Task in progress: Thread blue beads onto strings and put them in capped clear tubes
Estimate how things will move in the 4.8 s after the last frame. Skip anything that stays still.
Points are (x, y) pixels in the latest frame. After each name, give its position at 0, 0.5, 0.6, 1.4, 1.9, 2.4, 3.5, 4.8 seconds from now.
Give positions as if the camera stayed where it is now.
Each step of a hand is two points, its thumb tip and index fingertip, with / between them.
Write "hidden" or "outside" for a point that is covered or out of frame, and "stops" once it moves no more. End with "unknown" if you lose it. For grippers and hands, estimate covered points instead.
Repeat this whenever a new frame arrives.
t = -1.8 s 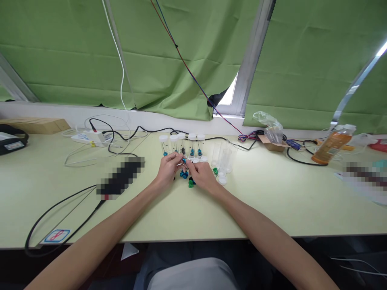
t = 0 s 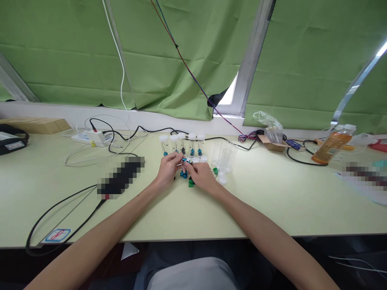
right hand: (185, 163)/(188, 178) (185, 163)/(188, 178) (185, 163)/(188, 178) (186, 163)/(187, 178) (185, 163)/(189, 178) (186, 162)/(190, 173) (186, 161)/(189, 170) (188, 161)/(190, 168)

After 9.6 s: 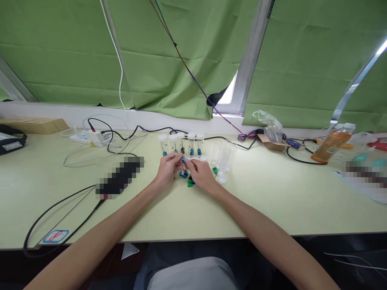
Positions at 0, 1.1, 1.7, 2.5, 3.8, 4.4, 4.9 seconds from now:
right hand: (187, 160)/(190, 172) (187, 160)/(188, 173) (185, 162)/(190, 174) (186, 161)/(184, 175) (184, 163)/(184, 178) (185, 162)/(186, 168) (185, 162)/(188, 172)

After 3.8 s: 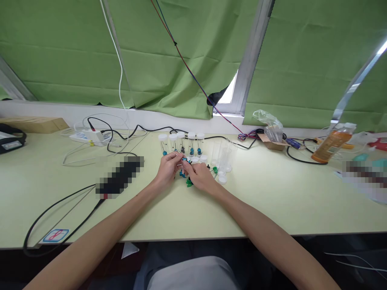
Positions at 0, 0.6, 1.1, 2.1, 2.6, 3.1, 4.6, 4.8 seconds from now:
right hand: (184, 162)/(184, 178) (185, 161)/(186, 167) (185, 162)/(188, 172) (187, 160)/(189, 167) (189, 159)/(189, 161) (188, 161)/(188, 162) stops

